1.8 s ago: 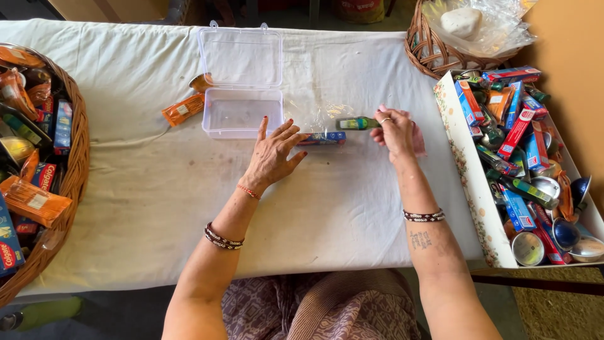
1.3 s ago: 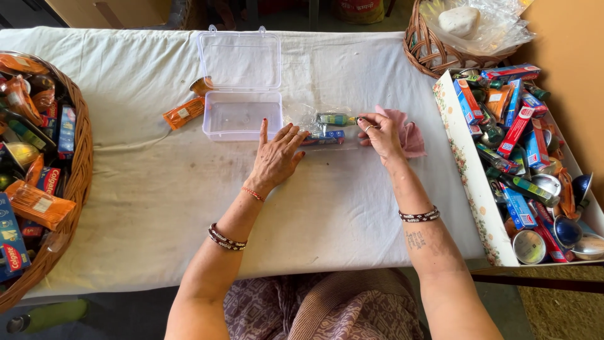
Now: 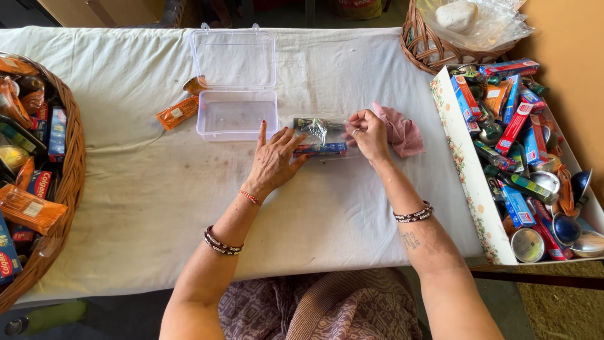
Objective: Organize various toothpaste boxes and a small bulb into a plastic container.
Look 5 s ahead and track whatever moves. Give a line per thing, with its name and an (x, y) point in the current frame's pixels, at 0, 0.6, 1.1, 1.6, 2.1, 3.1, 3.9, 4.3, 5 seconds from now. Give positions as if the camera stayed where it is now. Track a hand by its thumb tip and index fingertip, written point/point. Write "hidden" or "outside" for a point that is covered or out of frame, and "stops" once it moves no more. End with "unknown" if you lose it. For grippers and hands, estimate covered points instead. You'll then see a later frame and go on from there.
blue toothpaste box: (321, 148) (321, 150) (324, 160) (324, 159) (324, 159) (313, 159) (327, 143) (326, 146) (322, 150)
left hand: (306, 157)/(303, 136) (305, 158)/(307, 141) (304, 166)/(310, 157) (306, 149)/(306, 126) (292, 140)/(292, 120) (314, 172)/(317, 131) (297, 146)/(300, 122) (306, 164)/(302, 123) (308, 158)/(308, 133)
right hand: (348, 125)/(352, 118) (337, 132)/(346, 111) (328, 141)/(334, 126) (338, 144)/(340, 118) (361, 136)/(367, 133) (338, 158)/(332, 155) (354, 141)/(349, 134) (351, 141)/(346, 134) (348, 152)/(344, 142)

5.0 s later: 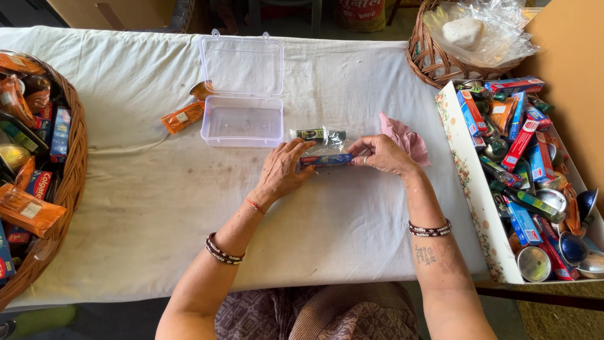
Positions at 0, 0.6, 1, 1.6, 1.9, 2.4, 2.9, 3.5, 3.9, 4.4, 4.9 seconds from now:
left hand: (312, 168)/(313, 143) (316, 167)/(319, 153) (317, 167)/(320, 154) (305, 157)/(300, 127) (305, 159)/(301, 129) (308, 160)/(296, 127) (308, 161)/(296, 128) (298, 150)/(299, 138) (296, 147)/(299, 139) (298, 150)/(303, 141) (202, 113)/(194, 103)
right hand: (353, 163)/(349, 153) (338, 162)/(339, 138) (333, 162)/(339, 135) (353, 131)/(344, 128) (345, 140)/(338, 129) (347, 139)/(342, 128) (353, 134)/(343, 134) (367, 147)/(355, 148) (352, 158)/(346, 153) (351, 162)/(342, 157) (378, 134)/(370, 135)

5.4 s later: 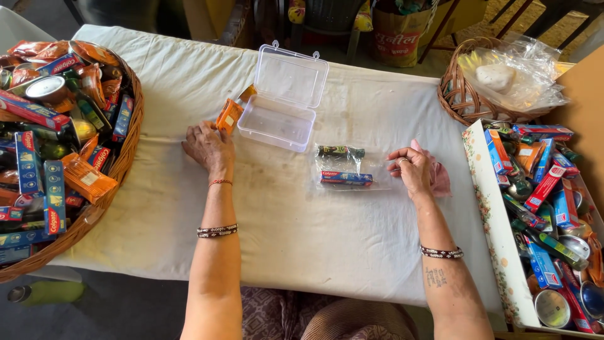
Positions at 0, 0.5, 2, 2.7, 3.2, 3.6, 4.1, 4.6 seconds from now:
orange packet: (227, 117) (271, 108) (346, 168) (365, 154) (415, 162) (382, 167) (366, 172) (348, 170)
left hand: (226, 131)/(213, 126) (261, 123)/(258, 120) (345, 177)/(345, 147) (334, 157)/(331, 158) (326, 168)/(324, 157) (324, 167)/(323, 157) (329, 187)/(330, 148) (330, 187)/(330, 148)
right hand: (399, 158)/(390, 157) (402, 146)/(401, 141) (368, 159)/(367, 151) (383, 150)/(383, 150) (430, 152)/(427, 154) (391, 158)/(388, 159) (378, 165)/(382, 162) (377, 166)/(374, 161)

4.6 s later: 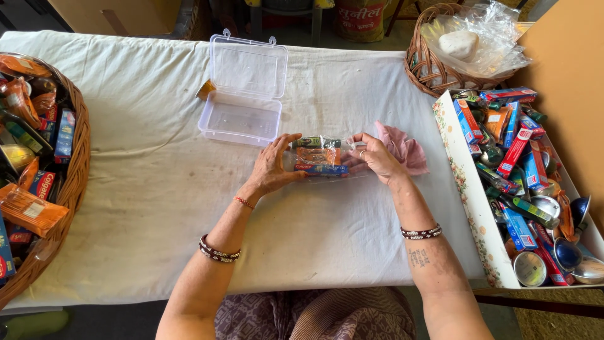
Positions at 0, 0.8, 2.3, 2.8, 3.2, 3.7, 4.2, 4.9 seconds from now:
small golden bulb-shaped capsule: (205, 90) (205, 90) (273, 111) (310, 142) (329, 148) (369, 152) (351, 150) (343, 152)
left hand: (305, 177)/(299, 137) (305, 177)/(300, 136) (255, 119)/(258, 116) (296, 144)/(297, 146) (302, 149)/(307, 150) (298, 154)/(296, 149) (301, 159)/(297, 151) (300, 160)/(296, 147)
right hand: (350, 150)/(346, 145) (377, 121)/(350, 135) (364, 125)/(360, 130) (325, 161)/(340, 130) (326, 160)/(332, 135) (367, 166)/(371, 141) (352, 162)/(354, 142) (359, 162)/(360, 147)

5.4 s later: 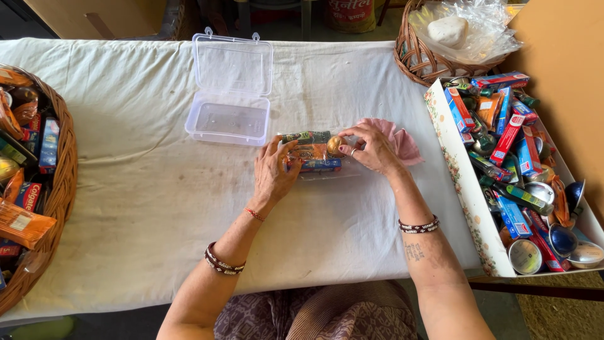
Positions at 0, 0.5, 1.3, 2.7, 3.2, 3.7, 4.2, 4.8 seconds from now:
right hand: (339, 150)/(339, 135) (343, 136)/(345, 123) (353, 127)/(351, 134) (361, 125)/(353, 136) (367, 120)/(360, 129) (348, 140)/(344, 134) (361, 125)/(360, 127) (355, 132)/(357, 137)

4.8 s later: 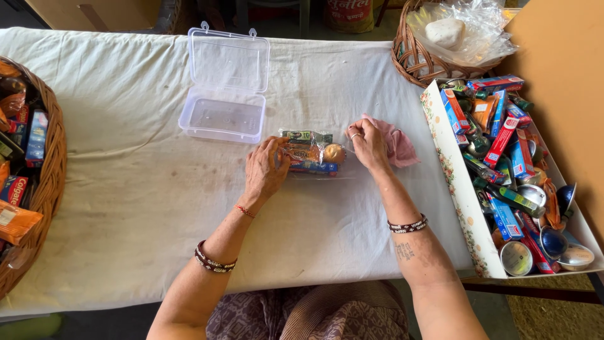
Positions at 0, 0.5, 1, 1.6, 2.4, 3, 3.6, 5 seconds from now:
small green bottle: (308, 138) (311, 135) (309, 133) (326, 117) (307, 117) (299, 129) (296, 134) (299, 140)
blue toothpaste box: (313, 167) (316, 163) (314, 162) (328, 151) (313, 154) (307, 164) (301, 168) (303, 168)
clear plastic bag: (318, 154) (321, 152) (319, 150) (333, 135) (317, 138) (309, 149) (305, 152) (307, 156)
orange packet: (304, 153) (307, 149) (306, 149) (318, 136) (302, 139) (297, 150) (294, 153) (297, 155)
small golden bulb-shaped capsule: (332, 153) (335, 149) (334, 149) (346, 136) (336, 138) (328, 147) (321, 155) (319, 155)
clear plastic container with hinged lid: (225, 96) (225, 96) (225, 96) (227, 97) (288, 128) stops
left hand: (285, 156)/(284, 139) (287, 157)/(285, 139) (283, 146)/(282, 132) (258, 140)/(256, 134) (266, 135)/(266, 124) (271, 134)/(267, 119) (279, 146)/(279, 121) (289, 164)/(290, 144)
right hand: (350, 128)/(352, 134) (354, 121)/(361, 115) (340, 139)/(344, 120) (359, 126)/(360, 111) (351, 126)/(351, 107) (341, 134)/(336, 119) (331, 143)/(335, 122) (331, 157)/(333, 155)

